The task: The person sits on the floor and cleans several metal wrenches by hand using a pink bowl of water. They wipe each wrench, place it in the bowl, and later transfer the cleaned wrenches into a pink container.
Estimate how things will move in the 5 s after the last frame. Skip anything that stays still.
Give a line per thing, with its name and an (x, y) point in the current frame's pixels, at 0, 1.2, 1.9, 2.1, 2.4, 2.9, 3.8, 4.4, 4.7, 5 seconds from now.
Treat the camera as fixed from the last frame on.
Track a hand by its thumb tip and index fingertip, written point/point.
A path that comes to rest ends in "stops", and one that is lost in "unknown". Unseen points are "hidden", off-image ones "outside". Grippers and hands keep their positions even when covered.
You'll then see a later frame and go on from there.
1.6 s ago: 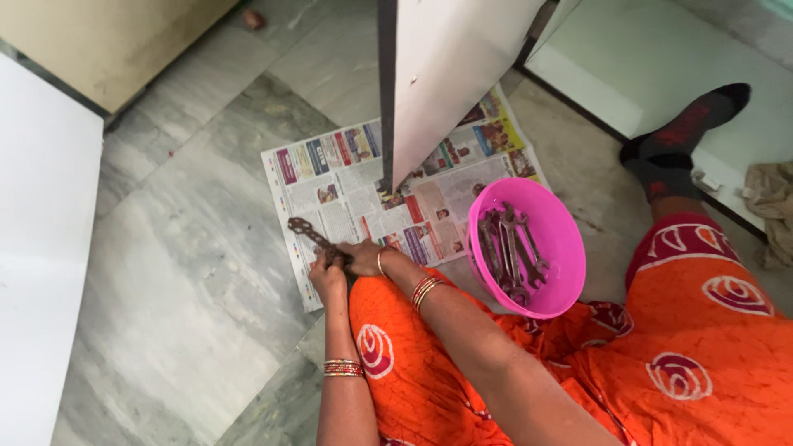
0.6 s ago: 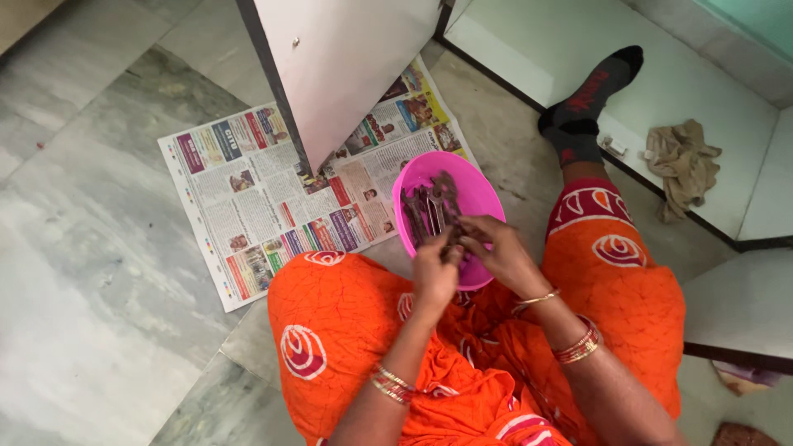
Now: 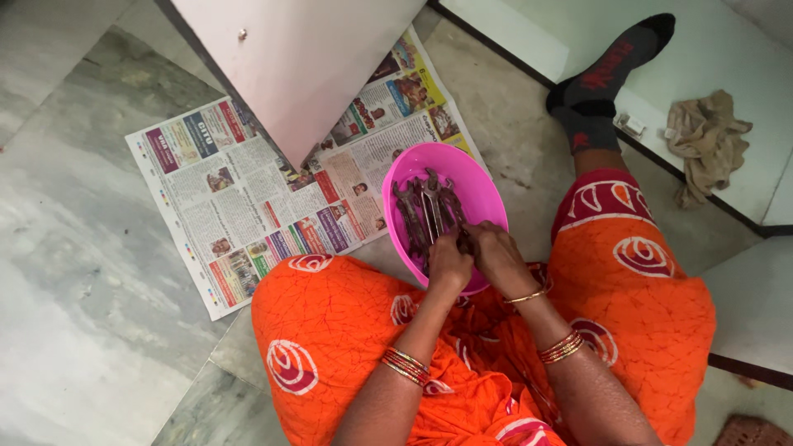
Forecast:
pink plastic bowl of wrenches: (444, 216) (435, 210) (518, 215) (519, 216) (520, 217) (520, 211) (519, 204) stops
newspaper sheet: (301, 180) (301, 180) (301, 180) (301, 180) (301, 180) (301, 180) (301, 180) (306, 176) (264, 189) (215, 210)
left hand: (461, 252)/(462, 229) (420, 236)/(389, 210) (466, 220)/(464, 201) (461, 225)/(458, 208) (367, 227)/(366, 207) (379, 237)/(375, 215) (290, 234)/(284, 210) (261, 235)/(237, 213) (224, 250)/(197, 228) (190, 288)/(155, 270)
right hand: (475, 242)/(464, 225) (485, 236)/(498, 207) (510, 269)/(528, 254) (512, 271)/(530, 257) (522, 274)/(538, 257) (522, 266)/(542, 251) (394, 237)/(399, 208) (366, 216)/(369, 185) (334, 220)/(333, 188) (300, 236)/(292, 206)

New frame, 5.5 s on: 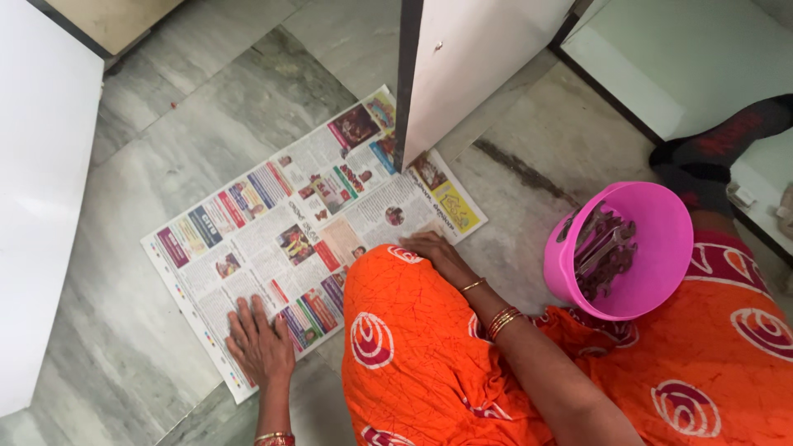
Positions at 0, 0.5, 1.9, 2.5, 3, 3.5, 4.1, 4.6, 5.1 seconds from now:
newspaper sheet: (312, 242) (306, 255) (254, 277) (280, 171) (163, 204) (208, 290) (263, 201) (265, 201) (274, 196)
left hand: (281, 318)/(254, 298) (236, 359)/(193, 365) (146, 390)/(146, 367) (180, 98)/(178, 89) (51, 378)/(36, 320) (108, 361)/(110, 335) (273, 302)/(265, 299) (257, 271)/(258, 266) (269, 258)/(269, 253)
right hand: (416, 257)/(401, 244) (447, 230)/(460, 204) (400, 211)/(403, 181) (344, 241)/(350, 182) (281, 289)/(258, 240) (274, 356)/(235, 322) (335, 183)/(326, 192) (366, 184)/(375, 177) (423, 239)/(419, 237)

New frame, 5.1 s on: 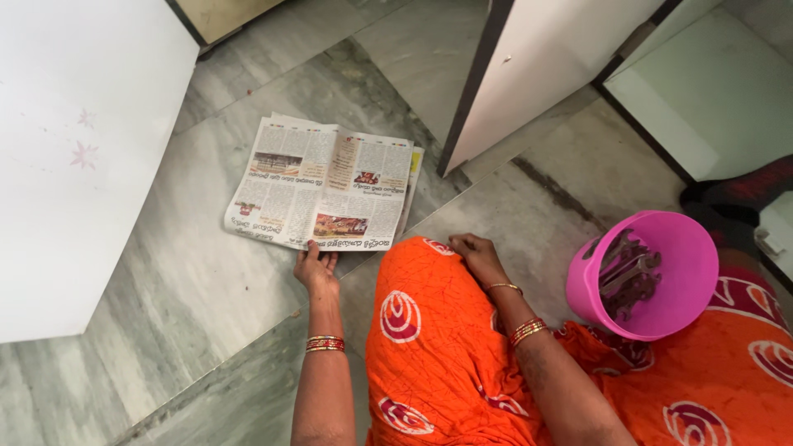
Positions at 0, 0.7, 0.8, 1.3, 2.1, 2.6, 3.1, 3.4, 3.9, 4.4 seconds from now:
newspaper sheet: (323, 185) (343, 214) (350, 229) (383, 232) (561, 236) (654, 252) (650, 271) (633, 277) (594, 271) (627, 287)
left hand: (311, 240)/(310, 236) (294, 221)/(298, 220) (313, 228)/(316, 225) (358, 260)/(342, 239) (524, 218)/(530, 209) (651, 256)/(668, 243) (629, 247)/(651, 225) (604, 240)/(630, 235) (531, 228)/(533, 220) (605, 275)/(613, 239)
right hand: (455, 242)/(451, 241) (435, 238)/(434, 218) (416, 239)/(417, 202) (431, 222)/(426, 213) (611, 245)/(631, 216) (668, 269)/(689, 262) (668, 279)/(688, 259) (666, 304)/(673, 281) (705, 323)/(691, 300) (688, 319)/(677, 306)

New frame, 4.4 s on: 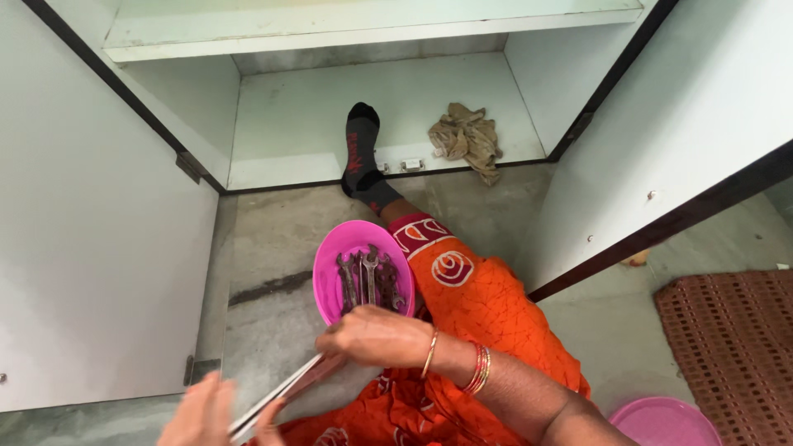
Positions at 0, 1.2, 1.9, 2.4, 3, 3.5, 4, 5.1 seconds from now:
pink plastic bowl of wrenches: (363, 274) (363, 274) (360, 267) (312, 279) (292, 284) (291, 299) stops
newspaper sheet: (285, 390) outside outside outside outside outside (255, 306) (332, 289)
left hand: (272, 395)/(238, 380) outside outside outside outside outside (183, 327)/(172, 317) (300, 302)/(302, 289)
right hand: (342, 350)/(331, 350) (356, 433)/(335, 428) (374, 323)/(365, 315) (330, 328)/(319, 318) (313, 328)/(301, 311) (342, 284)/(332, 279) (342, 310)/(329, 291) (369, 274)/(359, 242)

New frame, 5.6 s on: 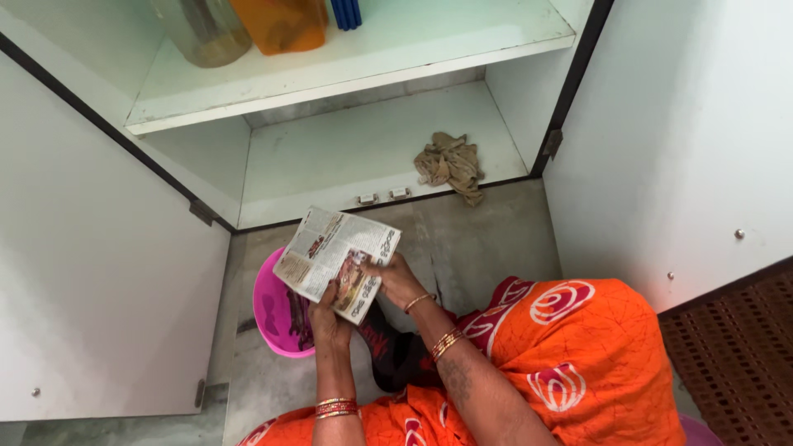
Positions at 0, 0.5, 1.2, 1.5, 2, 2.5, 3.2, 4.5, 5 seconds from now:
newspaper sheet: (336, 260) (377, 166) (391, 196) (388, 189) (396, 165) (384, 139) stops
beige cloth rag: (450, 165) (450, 165) (450, 165) (450, 165) (450, 165) (450, 165) (445, 160) (395, 272) (419, 248)
left hand: (331, 283)/(325, 269) (380, 262)/(380, 252) (393, 238)/(380, 228) (381, 225)/(373, 217) (386, 187)/(376, 182) (395, 200)/(389, 192) (438, 298)/(421, 268) (396, 287)/(386, 279) (422, 269)/(406, 254)
right hand: (361, 265)/(358, 255) (396, 177)/(396, 173) (415, 214)/(448, 202) (418, 207)/(437, 201) (423, 180)/(439, 171) (411, 194)/(416, 184) (451, 207)/(459, 195) (390, 264)/(384, 258) (421, 236)/(419, 224)

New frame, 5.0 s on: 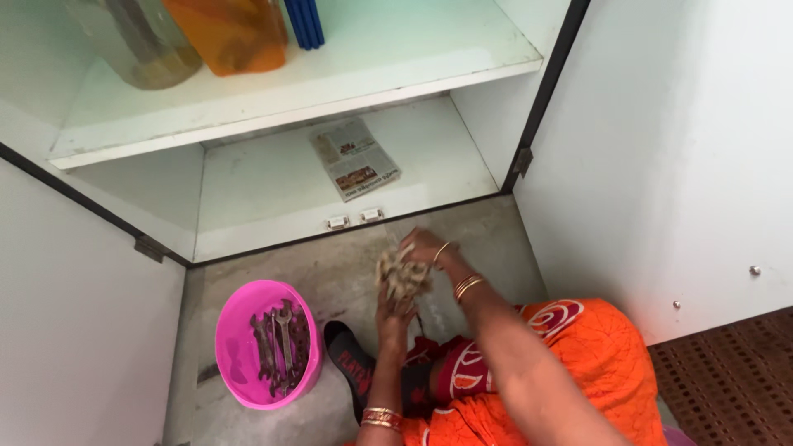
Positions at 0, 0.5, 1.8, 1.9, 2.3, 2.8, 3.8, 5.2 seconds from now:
beige cloth rag: (401, 274) (453, 183) (466, 170) stops
left hand: (406, 299)/(388, 281) (428, 324)/(432, 318) (484, 400)/(487, 386) (546, 427)/(554, 412) outside outside outside/(667, 424) outside/(639, 444)
right hand: (403, 261)/(401, 248) (458, 185)/(461, 176) (665, 366)/(654, 367) (671, 376)/(658, 374) (654, 400)/(640, 397) outside outside/(661, 439) (574, 368)/(575, 348)

